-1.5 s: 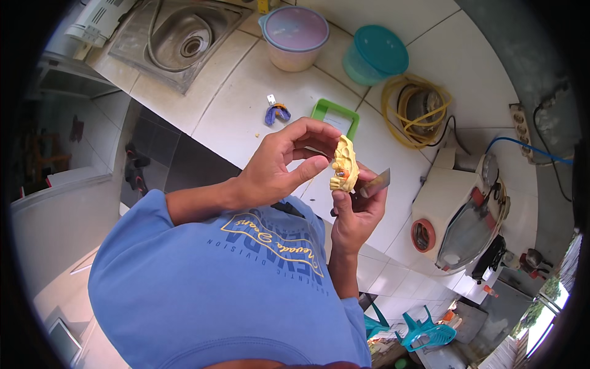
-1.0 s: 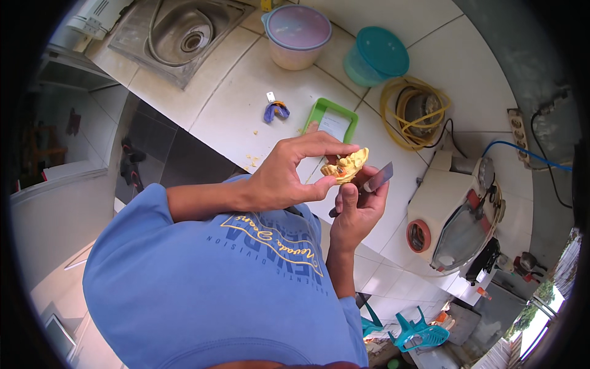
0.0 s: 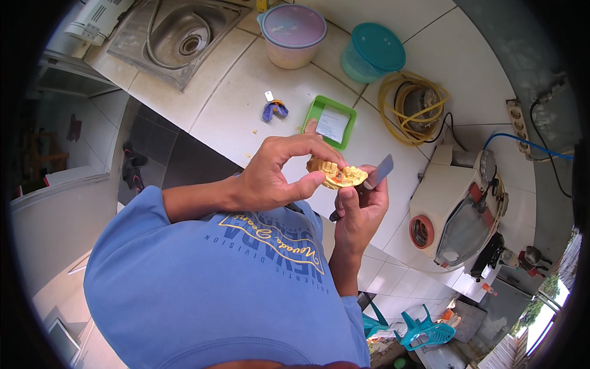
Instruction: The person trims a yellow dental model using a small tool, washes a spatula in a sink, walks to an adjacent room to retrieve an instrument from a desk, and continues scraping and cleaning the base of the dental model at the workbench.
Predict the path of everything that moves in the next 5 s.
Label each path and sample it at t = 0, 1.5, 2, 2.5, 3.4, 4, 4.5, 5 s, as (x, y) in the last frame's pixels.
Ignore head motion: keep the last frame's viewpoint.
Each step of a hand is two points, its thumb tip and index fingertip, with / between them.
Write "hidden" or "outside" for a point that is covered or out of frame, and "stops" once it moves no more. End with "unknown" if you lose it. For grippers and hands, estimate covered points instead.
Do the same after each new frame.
yellow dental model: (336, 173) (333, 176) (341, 167) stops
knife with dark handle: (369, 184) (365, 185) (361, 187) (356, 175) (364, 177) (364, 173) stops
light blue spatula: hidden hidden hidden hidden hidden (249, 7) (263, 25) (296, 26)
round purple lid: (294, 25) (294, 25) (294, 25) (294, 25) (294, 25) (294, 25) (302, 32) (339, 36)
translucent powder tub: (291, 51) (291, 51) (291, 51) (291, 51) (291, 51) (291, 51) (292, 50) (282, 39)
left hand: (321, 181)/(336, 165) (317, 184)/(329, 165) (319, 165)/(324, 155) (295, 176)/(298, 167) outside (247, 6)/(246, 3) (259, 44)/(262, 38) (263, 42)/(255, 37)
right hand: (345, 186)/(358, 170) (339, 190)/(353, 172) (346, 176)/(356, 171) (345, 170)/(350, 165) (366, 184)/(363, 183) (253, 26)/(261, 1) (264, 30)/(271, 26) outside

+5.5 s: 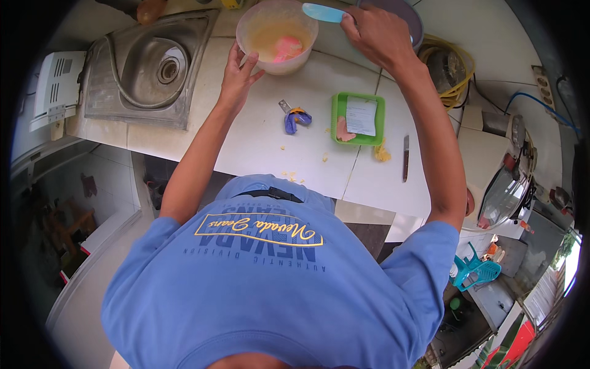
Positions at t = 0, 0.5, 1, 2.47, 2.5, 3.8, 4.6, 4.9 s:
light blue spatula: (343, 18) (282, 32) (264, 51) (213, 85) (217, 78) (153, 64) (71, 141) (75, 139)
left hand: (259, 53)/(245, 42) (245, 86)/(226, 74) (213, 120)/(208, 108) (178, 64)/(217, 36) (176, 67)/(214, 39) (98, 121)/(105, 102) (95, 105)/(105, 78) (91, 109)/(106, 77)
right hand: (347, 23)/(357, 18) (301, 31)/(297, 30) (280, 47)/(282, 48) (280, 86)/(281, 73) (285, 83)/(287, 70) (175, 64)/(175, 54) (108, 121)/(98, 118) (109, 117)/(105, 110)

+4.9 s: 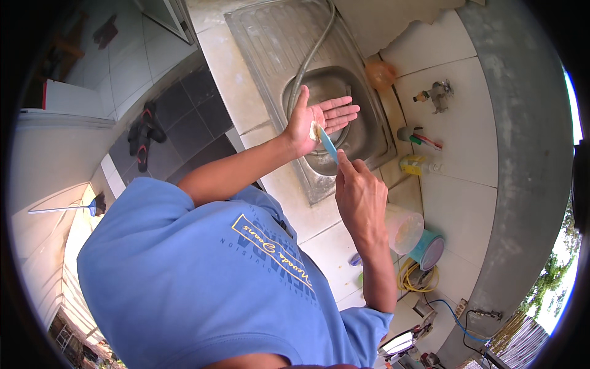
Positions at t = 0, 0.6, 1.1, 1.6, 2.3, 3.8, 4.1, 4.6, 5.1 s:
light blue spatula: (332, 152) (339, 161) (339, 171) (330, 180) (324, 232) (321, 240) stops
left hand: (303, 83)/(350, 100) (306, 91)/(352, 110) (308, 97)/(346, 102) (315, 92)/(349, 103) (245, 117)/(257, 114) (402, 100)/(402, 109) (390, 99)/(393, 102) (374, 94)/(374, 97) (379, 123)/(388, 113)
right hand: (346, 175)/(344, 154) (346, 191)/(344, 171) (342, 190)/(341, 174) (337, 197)/(336, 180) (323, 244)/(337, 240) (440, 85)/(442, 95) (438, 80)/(442, 90) (436, 87)/(442, 97) (419, 261)/(426, 259)

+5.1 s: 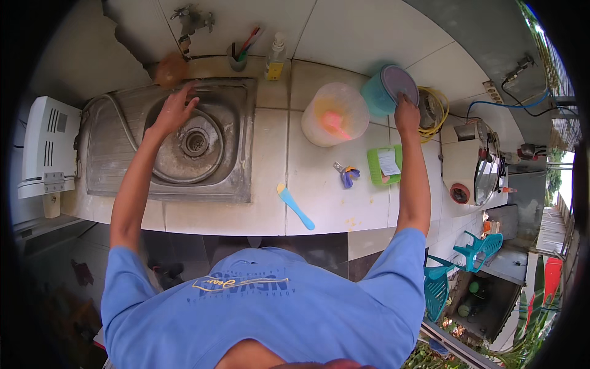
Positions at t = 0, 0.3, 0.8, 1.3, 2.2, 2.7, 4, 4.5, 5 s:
round purple lid: (400, 87) (346, 93) (338, 107) (346, 109) hidden hidden hidden hidden hidden
left hand: (198, 98)/(195, 82) (248, 98)/(245, 86) (321, 124)/(313, 97) (325, 124)/(319, 91) (207, 320)/(202, 326) unknown
right hand: (398, 103)/(401, 94) (351, 112)/(348, 97) (335, 131)/(350, 102) (361, 48)/(379, 32) (111, 272)/(110, 266) (125, 276)/(122, 264) (76, 269)/(77, 265) (68, 284)/(69, 279) (51, 263)/(52, 261)

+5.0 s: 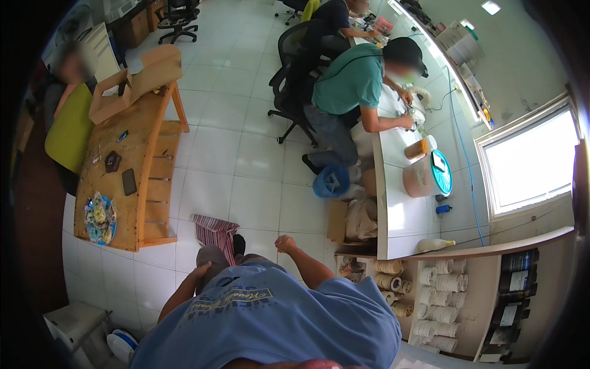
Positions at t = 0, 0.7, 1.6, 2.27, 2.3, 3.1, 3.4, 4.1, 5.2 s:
left hand: (210, 260)/(213, 267) (188, 154)/(193, 147) (197, 82)/(197, 85) (217, 40)/(214, 43) (219, 35)/(216, 39) (244, 22)/(241, 25) (254, 17)/(251, 19) (280, 3)/(280, 4) outside
right hand: (276, 243)/(276, 245) (234, 145)/(238, 149) (248, 64)/(250, 69) (265, 46)/(267, 55) (265, 45)/(267, 53) (291, 1)/(289, 3) (294, 1)/(293, 2) outside outside

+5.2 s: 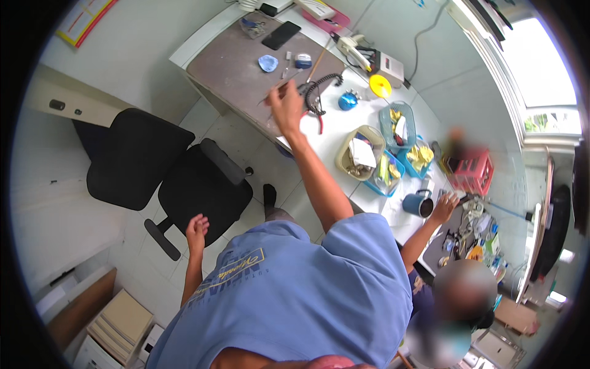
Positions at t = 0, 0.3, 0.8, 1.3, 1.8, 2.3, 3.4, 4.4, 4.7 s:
slim metal carving instrument: (273, 96) (261, 192) (267, 303) (300, 362) outside outside outside (416, 368) (431, 362)
left hand: (199, 218)/(202, 214) (241, 209)/(245, 198) (247, 302)/(245, 297) (274, 353)/(272, 348) outside outside (378, 337)/(376, 334) (400, 336)/(398, 334) (415, 335)/(414, 333)
right hand: (272, 89)/(277, 89) (250, 197)/(254, 194) (262, 298)/(264, 294) (299, 362)/(300, 358) outside outside outside (421, 365)/(419, 364) (434, 360)/(432, 360)

